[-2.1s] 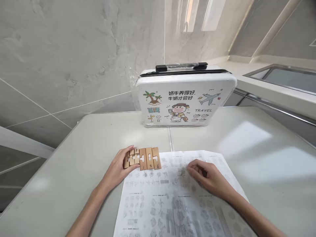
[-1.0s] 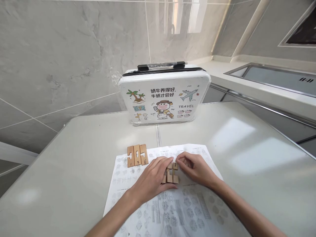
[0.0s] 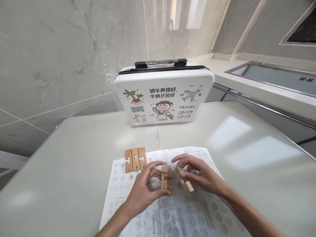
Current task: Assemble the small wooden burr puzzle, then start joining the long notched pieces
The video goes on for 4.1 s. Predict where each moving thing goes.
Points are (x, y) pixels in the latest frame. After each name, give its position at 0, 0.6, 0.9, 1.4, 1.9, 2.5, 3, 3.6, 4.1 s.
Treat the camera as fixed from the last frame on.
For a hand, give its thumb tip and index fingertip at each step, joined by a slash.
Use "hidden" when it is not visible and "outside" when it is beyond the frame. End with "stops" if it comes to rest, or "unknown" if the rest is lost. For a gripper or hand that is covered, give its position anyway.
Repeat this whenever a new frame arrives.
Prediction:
small notched wooden block: (185, 180) (175, 178) (172, 181) (168, 178) (168, 180) (168, 181) (167, 176) (158, 165) (162, 171)
small notched wooden block: (165, 177) (165, 177) (166, 177) (165, 177) (167, 181) (168, 184) (168, 183) (160, 171) (164, 177)
left hand: (172, 193)/(165, 164) (174, 192)/(166, 164) (174, 194)/(167, 166) (173, 193)/(166, 166) (172, 198)/(168, 170) (174, 202)/(167, 175) (174, 200)/(165, 170) (166, 182)/(154, 161) (169, 192)/(157, 165)
right hand: (180, 173)/(178, 171) (175, 176)/(173, 177) (172, 177)/(178, 174) (173, 181)/(173, 180) (171, 184)/(179, 187) (171, 183)/(180, 189) (172, 177)/(178, 188) (172, 196)/(168, 174) (178, 202)/(168, 180)

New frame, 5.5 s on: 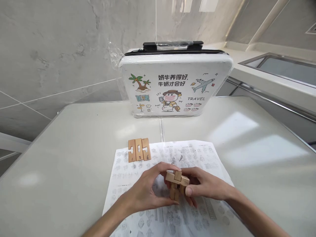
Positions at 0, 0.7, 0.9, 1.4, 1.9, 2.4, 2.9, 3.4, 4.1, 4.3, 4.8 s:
small notched wooden block: (177, 179) (179, 177) (174, 170) (172, 176) (195, 141) (203, 141) stops
small notched wooden block: (175, 185) (178, 185) (175, 177) (176, 179) (194, 142) (201, 142) stops
small notched wooden block: (182, 189) (184, 181) (176, 176) (178, 180) (198, 140) (202, 144) (204, 144) stops
long notched wooden piece marked 1: (132, 151) (132, 151) (132, 151) (132, 151) (132, 151) (132, 151) (132, 151) (134, 152) (137, 155) (150, 167) (150, 171)
long slotted wooden piece marked 2: (139, 149) (139, 149) (139, 149) (139, 149) (139, 149) (139, 149) (139, 149) (139, 149) (143, 154) (154, 165) (159, 172)
long notched wooden piece marked 3: (146, 149) (146, 149) (146, 149) (146, 149) (146, 149) (146, 149) (146, 149) (146, 149) (151, 153) (162, 165) (167, 175)
left hand: (180, 208)/(179, 171) (184, 209)/(179, 170) (182, 199)/(172, 162) (181, 199)/(175, 165) (179, 183)/(174, 161) (177, 179)/(177, 171) (176, 178)/(177, 173) (154, 162)/(148, 139) (154, 164)/(150, 140) (164, 180)/(162, 149) (161, 194)/(163, 153)
right hand: (184, 195)/(176, 190) (185, 187)/(175, 175) (181, 171)/(175, 171) (179, 173)/(187, 190) (194, 146)/(188, 152) (202, 143)/(200, 147) (199, 144)/(199, 150) (185, 154)/(192, 164) (183, 155)/(191, 166) (183, 158)/(188, 166) (172, 186)/(168, 162)

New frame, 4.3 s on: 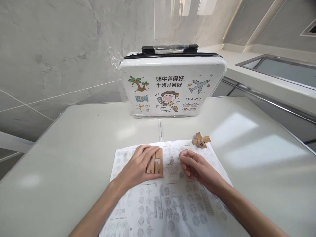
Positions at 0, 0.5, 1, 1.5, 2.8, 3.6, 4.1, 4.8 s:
long slotted wooden piece marked 2: (152, 163) (157, 169) (158, 166) (163, 169) (165, 171) (164, 170) (164, 172) (169, 180)
long notched wooden piece marked 3: (159, 162) (165, 171) (174, 166) (180, 166) (174, 163) (172, 167) (172, 168) (164, 177)
left hand: (162, 178)/(160, 148) (159, 191)/(161, 151) (163, 186)/(157, 147) (170, 193)/(161, 151) (172, 196)/(160, 152) (171, 195)/(165, 150) (170, 198)/(165, 152) (171, 207)/(172, 159)
right hand: (179, 155)/(185, 164) (170, 183)/(166, 160) (175, 179)/(172, 152) (183, 174)/(176, 157) (180, 157)/(179, 157) (177, 161)/(171, 163) (177, 162)/(177, 172) (172, 176)/(174, 185)

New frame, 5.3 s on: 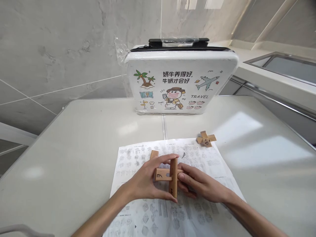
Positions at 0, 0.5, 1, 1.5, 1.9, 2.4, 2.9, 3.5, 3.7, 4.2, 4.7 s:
long notched wooden piece marked 1: (153, 163) (153, 165) (130, 145) (151, 148) (172, 156) (176, 158) (175, 161) (173, 162) (172, 163) (171, 166) (174, 168)
long slotted wooden piece marked 2: (173, 178) (179, 158) (179, 158) (180, 155) (176, 159) (173, 160) (172, 161) (171, 160) (171, 161) (172, 161) (174, 159)
long notched wooden piece marked 3: (168, 174) (175, 154) (175, 154) (175, 153) (180, 155) (180, 158) (180, 158) (180, 159) (180, 159) (178, 161) (175, 162)
left hand: (176, 205)/(177, 156) (155, 186)/(158, 142) (114, 137)/(142, 141) (150, 144)/(153, 153) (165, 161)/(171, 147) (171, 164)/(167, 149) (171, 164)/(165, 149) (172, 164)/(160, 147) (171, 163)/(160, 147) (171, 164)/(164, 150) (169, 161)/(160, 146)
right hand: (178, 173)/(178, 183) (184, 156)/(185, 170) (184, 156)/(184, 170) (184, 159)/(180, 163) (179, 164)/(176, 161) (180, 168)/(177, 167) (180, 167)/(180, 170) (180, 169)/(179, 170) (180, 169)/(178, 170) (182, 169)/(178, 169) (183, 170)/(180, 171)

